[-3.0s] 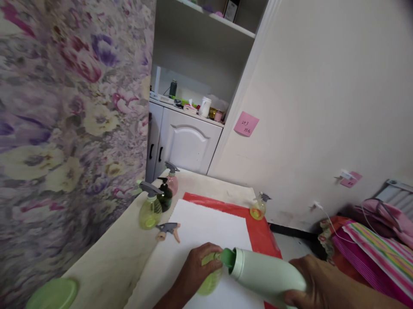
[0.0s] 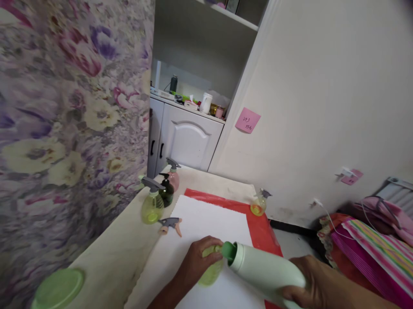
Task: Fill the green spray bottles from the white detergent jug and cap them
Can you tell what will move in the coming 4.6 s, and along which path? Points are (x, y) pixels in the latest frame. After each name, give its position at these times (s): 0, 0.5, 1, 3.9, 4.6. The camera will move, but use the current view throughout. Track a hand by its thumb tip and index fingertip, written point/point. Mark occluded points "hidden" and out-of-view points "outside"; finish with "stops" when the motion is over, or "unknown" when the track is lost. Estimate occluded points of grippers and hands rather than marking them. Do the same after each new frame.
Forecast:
white detergent jug: (265, 270) (247, 240) (235, 218) (224, 212) (224, 212)
green spray bottle body: (210, 266) (210, 265) (211, 262) (202, 270) (208, 270)
gray and peach spray head: (170, 225) (170, 225) (170, 225) (163, 212) (219, 239)
left hand: (221, 256)/(224, 250) (221, 255)/(223, 249) (216, 259)/(222, 248) (167, 215)/(162, 202) (220, 248)/(212, 233)

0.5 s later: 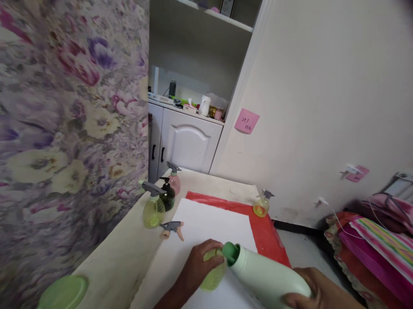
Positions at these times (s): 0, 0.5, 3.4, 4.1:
white detergent jug: (249, 243) (236, 220) (225, 214) (225, 214)
green spray bottle body: (212, 270) (213, 265) (205, 274) (211, 274)
gray and peach spray head: (172, 228) (172, 228) (161, 218) (220, 242)
left hand: (223, 258)/(225, 252) (219, 263)/(224, 251) (165, 220)/(160, 207) (221, 252)/(213, 237)

